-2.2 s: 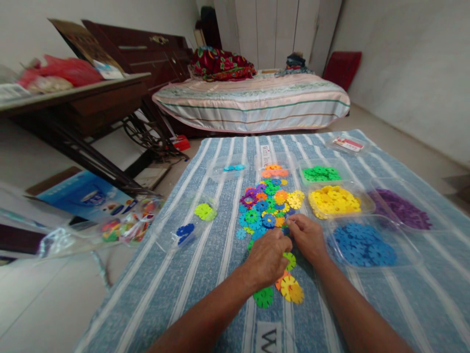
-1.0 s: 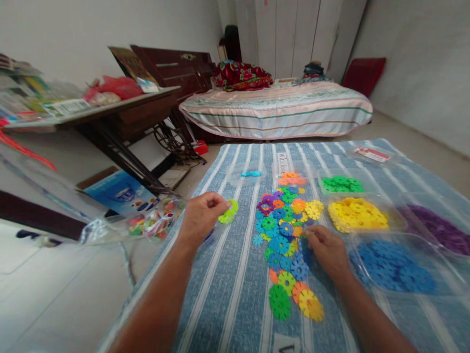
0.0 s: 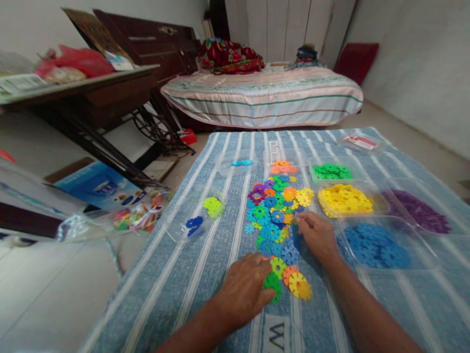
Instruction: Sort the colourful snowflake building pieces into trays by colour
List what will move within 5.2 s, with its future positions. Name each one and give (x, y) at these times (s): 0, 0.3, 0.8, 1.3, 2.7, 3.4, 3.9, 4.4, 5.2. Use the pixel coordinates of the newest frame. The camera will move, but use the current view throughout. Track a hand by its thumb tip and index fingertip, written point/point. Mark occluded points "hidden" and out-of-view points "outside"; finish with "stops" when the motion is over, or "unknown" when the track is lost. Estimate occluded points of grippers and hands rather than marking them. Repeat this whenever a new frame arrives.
green snowflake piece: (272, 287) (273, 290) (310, 205) hidden hidden hidden hidden hidden hidden
yellow snowflake piece: (300, 285) (300, 285) (300, 285) (300, 285) (300, 285) (305, 285) (328, 229) hidden hidden
left hand: (272, 292)/(271, 283) (270, 297)/(270, 290) (306, 203)/(303, 200) (279, 237)/(276, 243) (299, 242)/(298, 248) (304, 291)/(303, 284) (331, 221)/(327, 218) (292, 238)/(293, 242) (287, 280)/(289, 281)

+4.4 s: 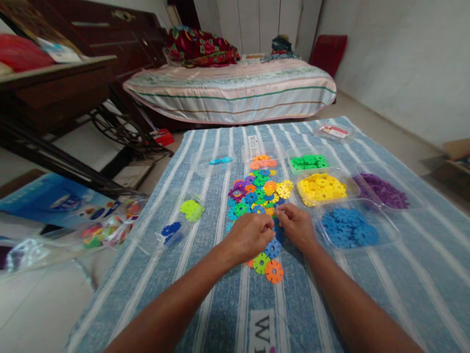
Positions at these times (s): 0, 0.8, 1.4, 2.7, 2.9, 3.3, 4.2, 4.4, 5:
orange snowflake piece: (274, 272) (275, 278) (263, 148) hidden hidden hidden hidden hidden hidden
lime green snowflake piece: (261, 262) (261, 262) (261, 262) (258, 262) (233, 234) (189, 210) hidden hidden hidden
left hand: (272, 234)/(273, 238) (270, 277)/(272, 278) (256, 159)/(252, 160) (255, 263)/(253, 262) (229, 234)/(226, 235) (186, 209)/(186, 212) (256, 252)/(250, 244) (256, 254)/(255, 247) (247, 222)/(237, 229)

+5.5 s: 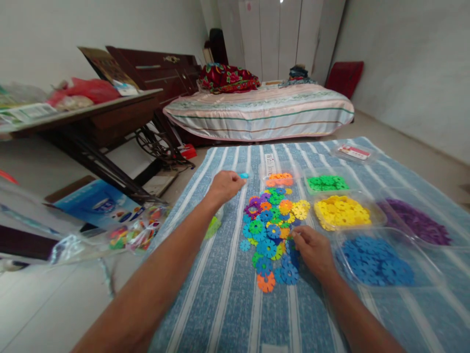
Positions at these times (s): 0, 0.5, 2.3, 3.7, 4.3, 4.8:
left hand: (245, 181)/(241, 188) (267, 271)/(261, 265) (307, 241)/(310, 242) (260, 257)/(263, 254) (270, 257)/(273, 252) (271, 260)/(274, 255)

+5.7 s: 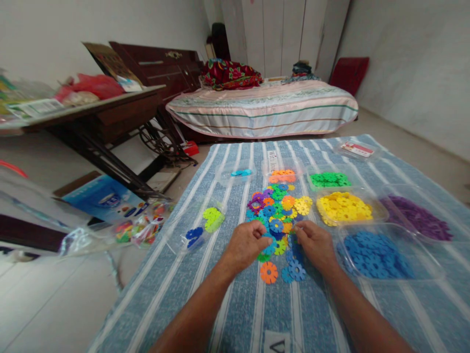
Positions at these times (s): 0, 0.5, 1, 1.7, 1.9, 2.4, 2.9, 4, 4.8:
light blue snowflake piece: (269, 245) (251, 230) (237, 172) hidden hidden hidden hidden hidden hidden
lime green snowflake piece: (281, 246) (281, 246) (281, 246) (281, 246) (280, 242) (273, 243) (265, 237) (209, 210) hidden
left hand: (269, 242)/(266, 241) (253, 227)/(252, 225) unknown

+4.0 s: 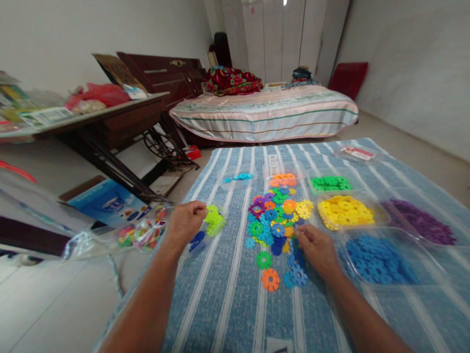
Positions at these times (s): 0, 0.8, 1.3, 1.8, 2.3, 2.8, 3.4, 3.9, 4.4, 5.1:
small green snowflake piece: (256, 228) (256, 228) (254, 228) (249, 231) (247, 235) hidden hidden hidden hidden (242, 239)
light blue snowflake piece: hidden hidden hidden hidden hidden hidden hidden (254, 229) (255, 227) (234, 227)
left hand: (207, 212)/(208, 212) (252, 231)/(252, 227) (256, 235)/(255, 230) (247, 237)/(249, 226) (246, 241)/(246, 234) (252, 236)/(251, 230) (249, 231)/(248, 232) (247, 232)/(250, 230) (250, 229)/(253, 222) (230, 226)/(231, 223)

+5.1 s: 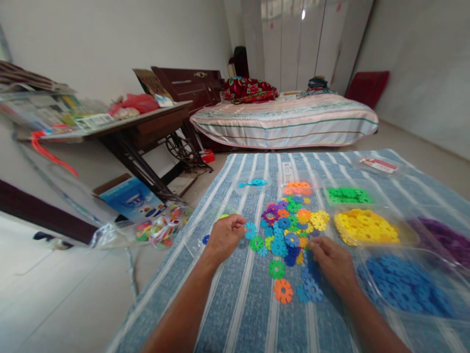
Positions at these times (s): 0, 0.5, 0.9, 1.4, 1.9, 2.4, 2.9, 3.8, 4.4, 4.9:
small green snowflake piece: (256, 243) (256, 243) (258, 241) (260, 247) (253, 183) (253, 183) (253, 183) (253, 183) (253, 183) (249, 185)
light blue snowflake piece: (250, 230) (255, 182) hidden hidden hidden hidden hidden hidden hidden hidden
green snowflake piece: (277, 269) (277, 269) (277, 269) (277, 269) (277, 269) (277, 269) (281, 272) (289, 260) hidden hidden
left hand: (245, 230)/(247, 226) (250, 189)/(250, 185) (253, 245)/(257, 238) (260, 252)/(259, 253) (254, 190)/(252, 189) (268, 269)/(271, 269) (273, 280)/(276, 268) (274, 268)/(276, 265) (257, 228)/(264, 224) (258, 231)/(264, 230)
right hand: (312, 243)/(310, 247) (312, 243)/(310, 247) (312, 243)/(310, 246) (312, 243)/(310, 247) (311, 244)/(309, 248) (312, 244)/(311, 246) (310, 244)/(309, 247) (286, 255)/(289, 268) (267, 183)/(270, 189) (251, 186)/(253, 184)

